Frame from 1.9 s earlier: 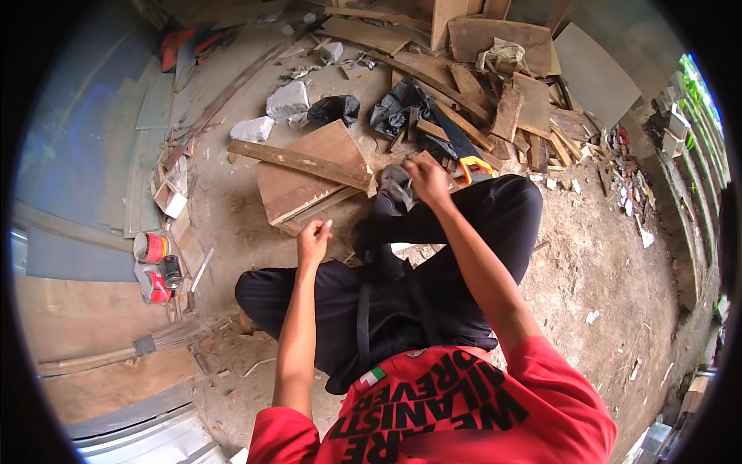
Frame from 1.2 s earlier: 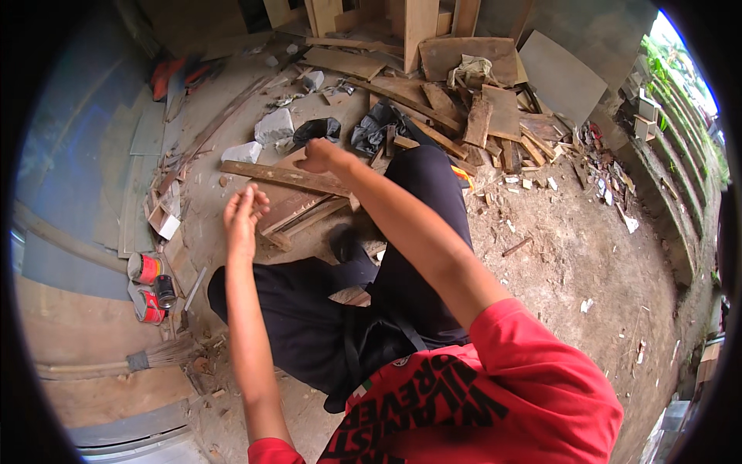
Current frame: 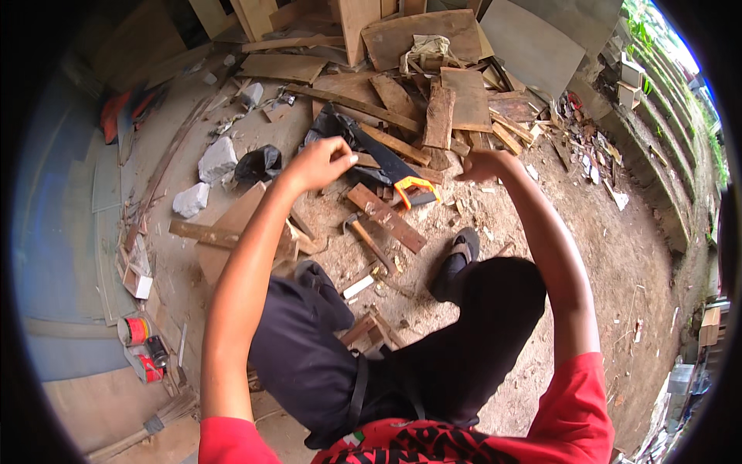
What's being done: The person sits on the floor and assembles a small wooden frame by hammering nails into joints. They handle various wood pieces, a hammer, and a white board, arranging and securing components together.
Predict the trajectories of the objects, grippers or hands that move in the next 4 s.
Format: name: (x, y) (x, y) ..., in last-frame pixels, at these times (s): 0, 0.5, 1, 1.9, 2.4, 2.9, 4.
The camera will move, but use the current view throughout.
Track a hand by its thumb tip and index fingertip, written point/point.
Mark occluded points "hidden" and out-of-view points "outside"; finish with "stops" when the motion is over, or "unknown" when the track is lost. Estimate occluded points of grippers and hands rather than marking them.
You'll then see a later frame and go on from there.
small grey-beige rectangular board: (466, 99) (466, 99) (466, 99) (426, 100) (420, 99) stops
rough reddish-brown plank: (438, 116) (438, 116) (438, 116) (442, 133) (444, 125) stops
long dark wooden plank: (479, 142) (479, 142) (479, 142) (476, 105) (462, 92) (456, 94) (456, 94)
left hand: (354, 161)/(345, 160) (383, 149)/(379, 146) (364, 159)/(362, 155) (375, 151)/(375, 146) (406, 126)/(408, 121) (382, 89)/(380, 99) (470, 91)/(467, 99)
right hand: (457, 181)/(471, 180) (459, 173)/(465, 176) (478, 139)/(494, 141) (451, 121)/(457, 113) (469, 135)/(479, 137) (518, 165)/(518, 164) (459, 25)/(457, 24)

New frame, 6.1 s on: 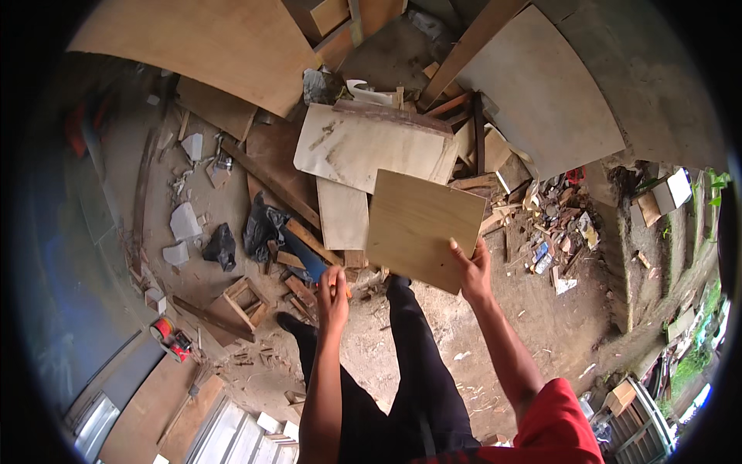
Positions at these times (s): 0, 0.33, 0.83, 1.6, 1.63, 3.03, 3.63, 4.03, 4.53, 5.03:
square yellowish plywood panel: (424, 230) (389, 240) (292, 291) (212, 377) (209, 380) (285, 384) (265, 370) (237, 312) (238, 331) (238, 331)
wooden chair with white seat: (304, 403) (304, 403) (304, 403) (304, 403) (304, 403) (321, 394) (332, 395) (324, 398) (326, 396) (323, 391)
left hand: (343, 277)/(343, 273) (314, 275)/(339, 260) (266, 314)/(276, 298) (212, 367)/(223, 362) (210, 370)/(221, 364) (318, 398)/(329, 404) (333, 400)/(338, 401) (325, 398)/(330, 401) (334, 410)/(335, 397) (363, 413)/(371, 413)
right hand: (450, 245)/(453, 233) (435, 250)/(434, 239) (393, 275)/(373, 265) (248, 357)/(263, 350) (241, 360)/(255, 352) (299, 370)/(317, 354) (272, 360)/(285, 343) (247, 310)/(253, 292) (317, 405)/(311, 396) (316, 399)/(319, 393)

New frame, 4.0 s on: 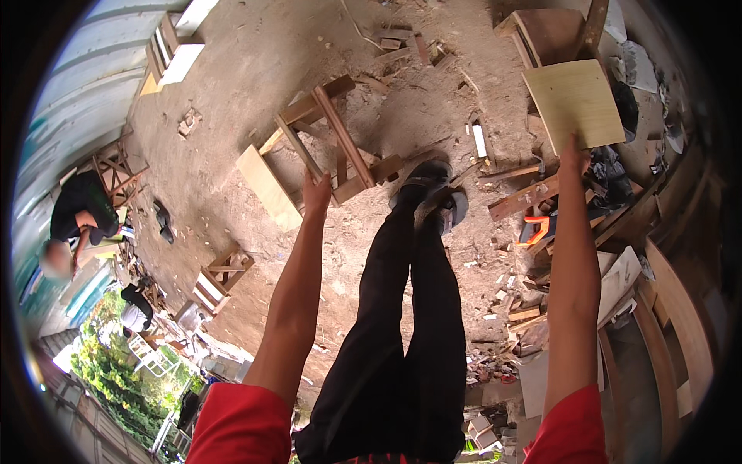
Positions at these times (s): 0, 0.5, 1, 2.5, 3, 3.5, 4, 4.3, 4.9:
wooden chair with white seat: (313, 153) (316, 154) (327, 150) (409, 142) (352, 169) (355, 168) (374, 159) (378, 156) (384, 158)
left hand: (329, 169)/(310, 166) (297, 183)/(317, 173) (289, 222)/(283, 226) (320, 234)/(332, 226) (289, 196)/(307, 188) (277, 205)/(280, 203) (264, 206)/(263, 203) (256, 214)/(222, 216) (417, 130)/(378, 101)
right hand: (576, 130)/(582, 145) (334, 173)/(350, 154) (337, 162)/(350, 166) (462, 226)/(467, 198) (309, 275)/(320, 240) (441, 234)/(458, 217) (430, 181)/(461, 157) (435, 177)/(455, 152) (442, 179)/(453, 166)

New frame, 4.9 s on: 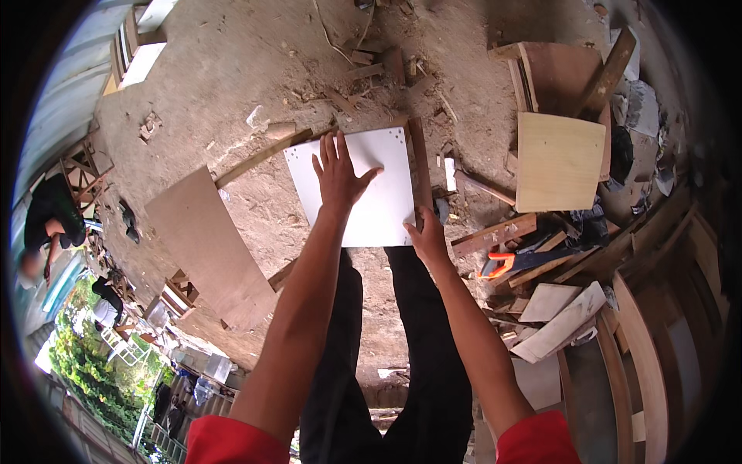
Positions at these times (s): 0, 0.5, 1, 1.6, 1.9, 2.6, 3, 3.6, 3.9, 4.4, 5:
wooden chair with white seat: (342, 195) (338, 191) (341, 196) (336, 194) (346, 194) (353, 188) (351, 189) (349, 183) (351, 180) (351, 183) (350, 187)
claw hammer with wooden handle: (483, 186) (483, 186) (483, 186) (483, 186) (483, 186) (483, 186) (483, 186) (483, 186) (496, 198) (463, 192) (433, 170)
left hand: (380, 169)/(338, 132) (381, 155)/(338, 134) (376, 163)/(342, 144) (372, 159)/(335, 138) (300, 178)/(288, 183) (324, 174)/(299, 178) (384, 165)/(366, 138) (380, 164)/(373, 135) (382, 162)/(369, 133) unknown
right hand: (403, 222)/(417, 206) (413, 170)/(414, 173) (414, 181)/(418, 179) (407, 174)/(413, 173) (412, 169)/(414, 174) (422, 167)/(423, 183) (430, 176)/(426, 191) (499, 193)/(488, 203) (496, 184)/(491, 194) (458, 212)/(453, 215) (430, 193)/(434, 202)

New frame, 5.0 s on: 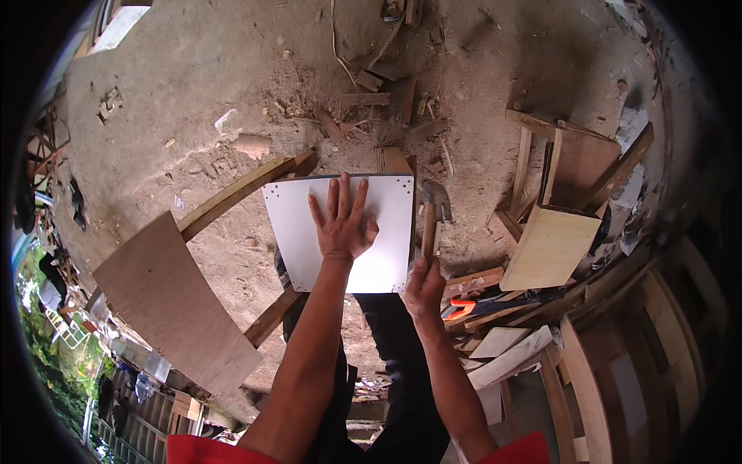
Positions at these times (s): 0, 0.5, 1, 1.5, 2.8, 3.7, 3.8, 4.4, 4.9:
wooden chair with white seat: (330, 234) (332, 236) (331, 236) (331, 236) (329, 234) (324, 260) (320, 259) (324, 258) (319, 240)
claw hammer with wooden handle: (428, 235) (445, 266) (447, 254) (443, 212) (427, 214) (435, 263) (428, 258) (431, 261) (422, 237)
left hand: (372, 213)/(364, 179) (374, 216)/(365, 180) (377, 204)/(370, 168) (376, 187)/(364, 170) (368, 153)/(356, 143) (299, 174)/(280, 168) (301, 172)/(286, 166) (302, 161)/(287, 155) (383, 212)/(360, 169)
right hand: (421, 261)/(420, 264) (422, 270)/(422, 266) (420, 274)/(414, 277) (413, 236)/(416, 232) (403, 218)/(408, 223) (396, 263)/(403, 255) (399, 261)/(405, 254) (401, 259)/(404, 252) (402, 242)/(410, 237)

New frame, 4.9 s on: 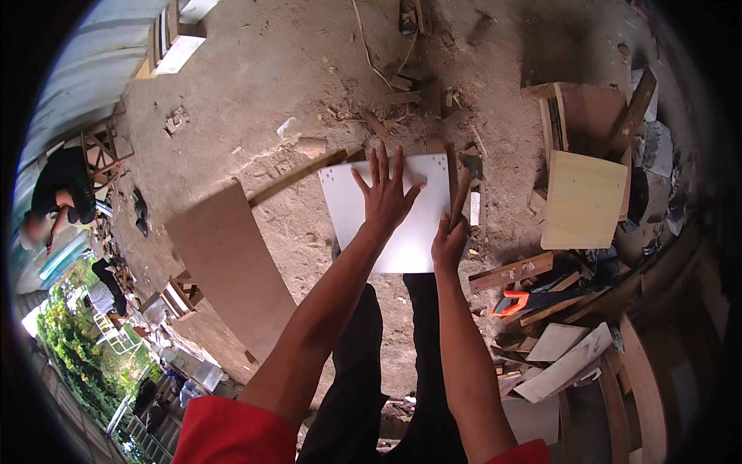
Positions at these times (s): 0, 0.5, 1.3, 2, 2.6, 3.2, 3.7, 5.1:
wooden chair with white seat: (371, 217) (381, 205) (431, 215) stops
claw hammer with wooden handle: (459, 200) (492, 287) (514, 345) (534, 299) (585, 311) (595, 306) (576, 255) (603, 276)
left hand: (425, 186)/(402, 149) (423, 202)/(414, 174) (600, 181)/(595, 160) (493, 183)/(486, 178) (427, 208)/(417, 197) (442, 209)/(433, 198) (538, 213)/(529, 202) (591, 202)/(605, 188)
right hand: (446, 217)/(455, 215) (484, 308)/(491, 305) (506, 354)/(485, 356) (530, 302)/(515, 294) (585, 318)/(588, 303) (595, 319)/(590, 290) (554, 248)/(543, 246) (589, 270)/(577, 263)

